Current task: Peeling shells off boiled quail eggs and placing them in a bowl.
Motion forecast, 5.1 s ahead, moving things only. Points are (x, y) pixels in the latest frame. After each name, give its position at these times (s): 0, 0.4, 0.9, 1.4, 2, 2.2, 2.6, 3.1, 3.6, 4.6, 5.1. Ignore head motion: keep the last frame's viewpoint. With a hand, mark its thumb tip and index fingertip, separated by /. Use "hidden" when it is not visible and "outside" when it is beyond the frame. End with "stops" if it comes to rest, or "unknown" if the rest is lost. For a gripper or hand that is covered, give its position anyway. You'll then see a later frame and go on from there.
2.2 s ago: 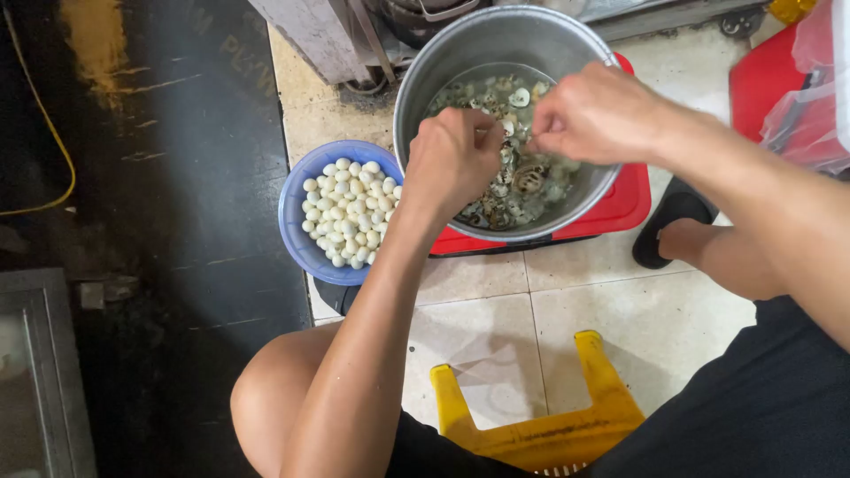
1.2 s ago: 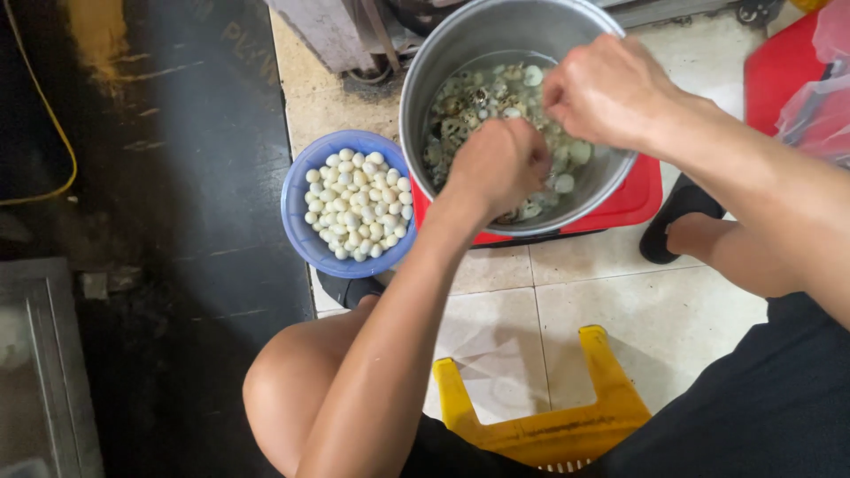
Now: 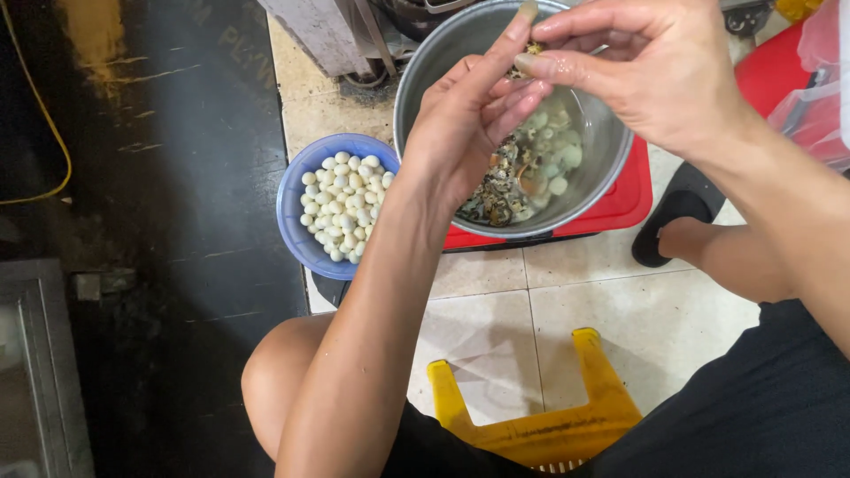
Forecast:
quail egg: (523, 61) (536, 70) (518, 77) (521, 78) (523, 69) (524, 76) (524, 70) (529, 70) (538, 74) (535, 72) (531, 98)
left hand: (505, 36)/(502, 73) (519, 35)/(532, 68) (514, 34)/(507, 96) (510, 44)/(508, 94) (506, 51)/(518, 46) (512, 55)/(520, 58) (504, 59)/(519, 37) (508, 62)/(521, 46) (521, 79)/(531, 41) (517, 81)/(522, 49) (524, 87)/(526, 72)
right hand: (545, 63)/(539, 35) (560, 38)/(552, 37) (559, 72)/(548, 53) (565, 61)/(559, 46) (564, 67)/(560, 53) (564, 67)/(559, 51) (570, 63)/(569, 50) (570, 68)/(564, 52) (578, 53)/(577, 46) (576, 55)/(572, 41) (578, 52)/(581, 44)

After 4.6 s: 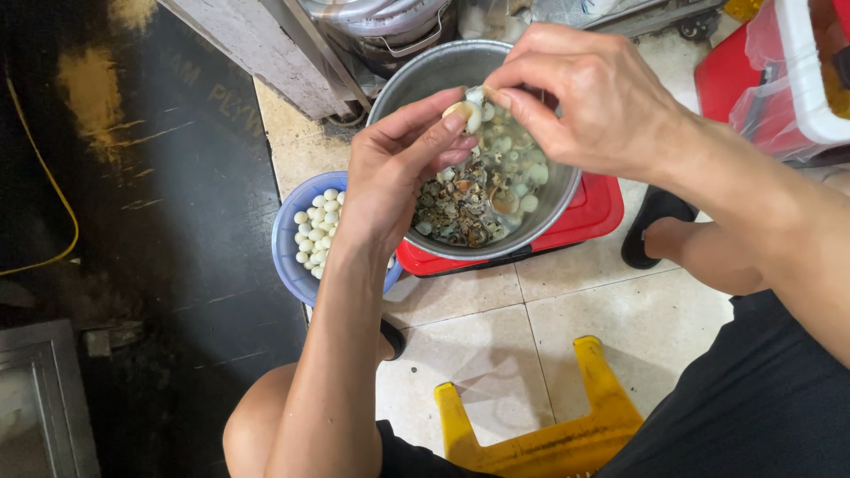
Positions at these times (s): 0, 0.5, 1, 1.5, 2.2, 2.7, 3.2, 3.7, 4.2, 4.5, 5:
quail egg: (469, 116) (469, 139) (464, 123) (469, 123) (438, 125) (450, 123) (429, 111) (452, 125) (453, 131) (450, 117) (425, 116)
left hand: (454, 125)/(459, 95) (461, 130)/(464, 115) (447, 113)/(458, 95) (450, 121)/(459, 86) (466, 128)/(454, 104) (477, 133)/(465, 96) (451, 127)/(437, 86) (472, 129)/(464, 103) (479, 134)/(470, 113) (477, 141)/(464, 87) (430, 112)/(437, 91)
right hand: (501, 100)/(496, 88) (503, 97)/(506, 89) (494, 123)/(486, 106) (501, 104)/(497, 90) (501, 103)/(496, 93) (480, 129)/(487, 109) (499, 101)/(512, 94) (489, 125)/(476, 104) (493, 135)/(484, 120) (499, 106)/(494, 96) (502, 87)/(510, 78)

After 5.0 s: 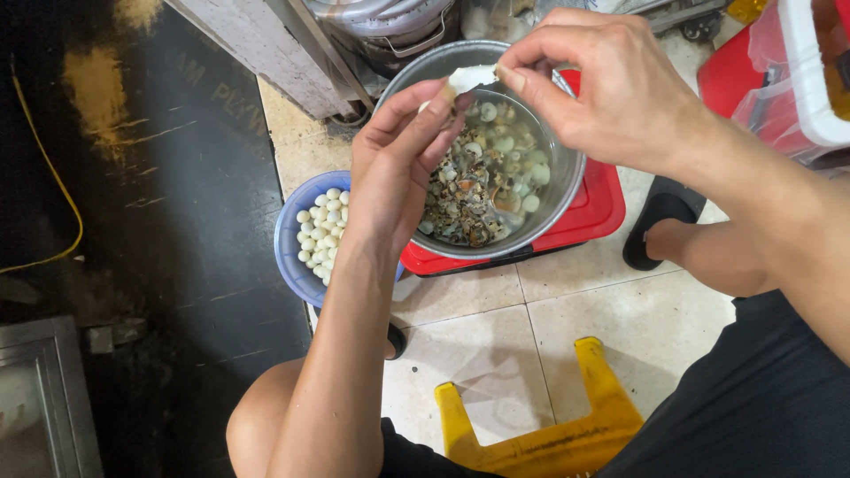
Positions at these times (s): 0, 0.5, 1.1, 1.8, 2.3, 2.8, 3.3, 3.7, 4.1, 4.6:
quail egg: (430, 109) (407, 133) hidden hidden hidden hidden hidden hidden hidden hidden
quail egg: hidden hidden hidden hidden (485, 152) (475, 123) (464, 114) (462, 103) (459, 109) (470, 113)
left hand: (435, 106)/(442, 84) (403, 100)/(419, 118) (344, 196)/(331, 182) (376, 152)/(359, 140) (416, 146)/(404, 135) (451, 114)/(469, 117) (452, 110)/(459, 94) (437, 97)/(460, 81) (437, 97)/(460, 95) (445, 108)/(466, 88)
right hand: (510, 80)/(518, 70) (518, 82)/(524, 72) (502, 133)/(484, 109) (532, 151)/(510, 154) (483, 171)/(468, 150) (488, 152)/(469, 110) (489, 113)/(481, 98) (477, 95)/(475, 85) (487, 102)/(478, 92) (510, 87)/(503, 80)

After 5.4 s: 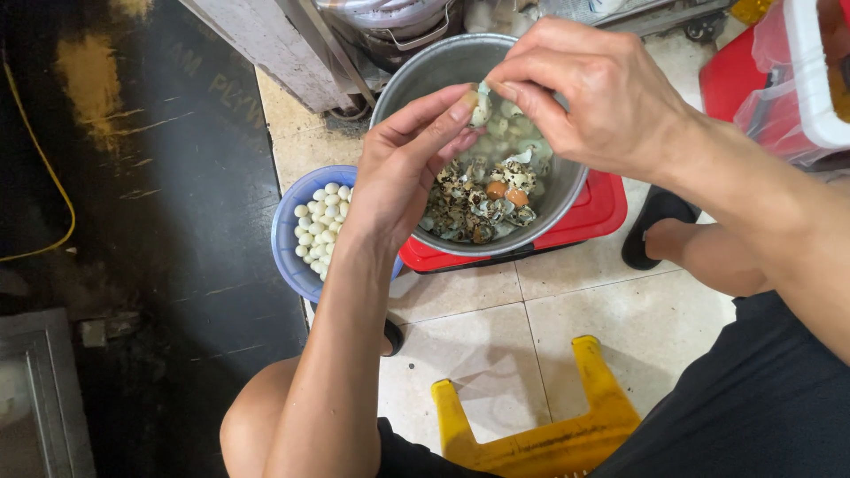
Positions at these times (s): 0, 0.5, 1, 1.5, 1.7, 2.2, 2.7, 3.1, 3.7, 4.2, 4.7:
quail egg: (477, 112) (472, 111) (480, 119) (474, 117) (473, 118) (454, 113) (460, 123) (467, 131) (463, 128) (467, 124) (449, 118)
left hand: (455, 111)/(467, 90) (450, 107)/(462, 87) (461, 122)/(471, 99) (454, 112)/(464, 91) (454, 115)/(464, 94) (470, 125)/(459, 89) (479, 128)/(470, 98) (482, 136)/(473, 114) (481, 132)/(473, 107) (485, 133)/(475, 100) (472, 130)/(459, 88)
right hand: (510, 92)/(506, 84) (504, 108)/(490, 91) (512, 98)/(505, 85) (505, 117)/(495, 98) (509, 107)/(503, 92) (509, 115)/(493, 98) (492, 124)/(485, 104) (499, 128)/(491, 113) (497, 121)/(487, 111) (501, 119)/(494, 105) (503, 113)/(504, 100)

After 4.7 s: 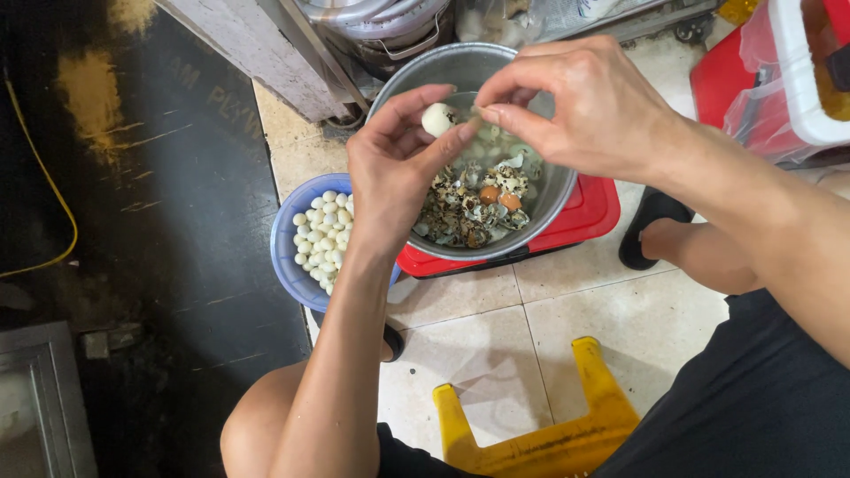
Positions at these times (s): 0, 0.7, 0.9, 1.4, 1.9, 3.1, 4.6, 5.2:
left hand: (461, 131)/(447, 89) (469, 134)/(456, 110) (469, 133)/(453, 113) (467, 130)/(443, 83) (454, 131)/(440, 83) (466, 134)/(453, 107) (320, 166)/(308, 161) (456, 112)/(472, 107)
right hand: (491, 114)/(492, 100) (483, 128)/(472, 114) (478, 132)/(470, 113) (491, 106)/(487, 92) (494, 100)/(490, 89) (481, 121)/(476, 111) (498, 176)/(488, 161) (479, 147)/(478, 98)

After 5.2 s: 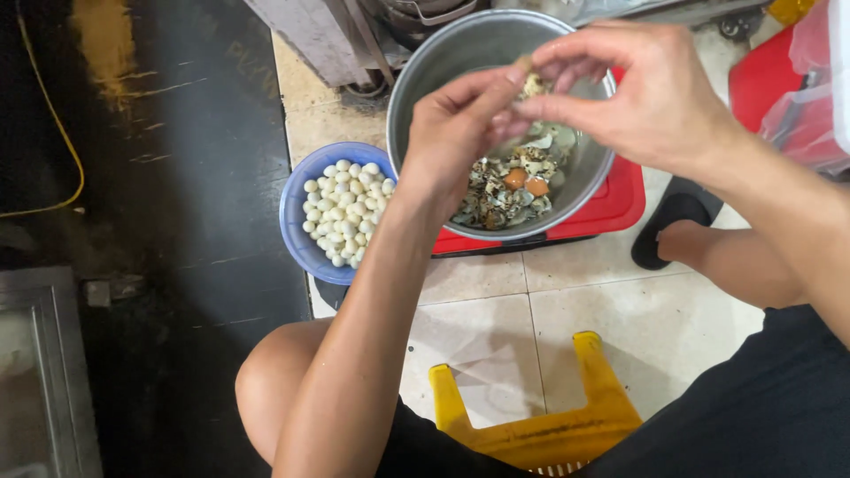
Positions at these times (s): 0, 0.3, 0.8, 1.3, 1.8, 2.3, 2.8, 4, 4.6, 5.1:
quail egg: (533, 88) (522, 74) (502, 86) (512, 88) (510, 88) (516, 91) (514, 93) (521, 92) (521, 90) (529, 88)
left hand: (509, 77)/(522, 75) (498, 60)/(515, 59) (484, 59)/(502, 82) (493, 61)/(511, 84) (492, 61)/(511, 71) (497, 67)/(515, 73) (501, 63)/(519, 84) (504, 81)/(515, 71) (502, 80)/(508, 61) (507, 86)/(515, 66)
right hand: (532, 115)/(536, 63) (542, 81)/(541, 54) (548, 77)/(539, 68) (551, 79)/(551, 70) (546, 86)/(541, 69) (565, 74)/(559, 65) (548, 90)/(543, 75) (554, 88)/(555, 81) (554, 99)/(547, 82) (567, 78)/(567, 71)

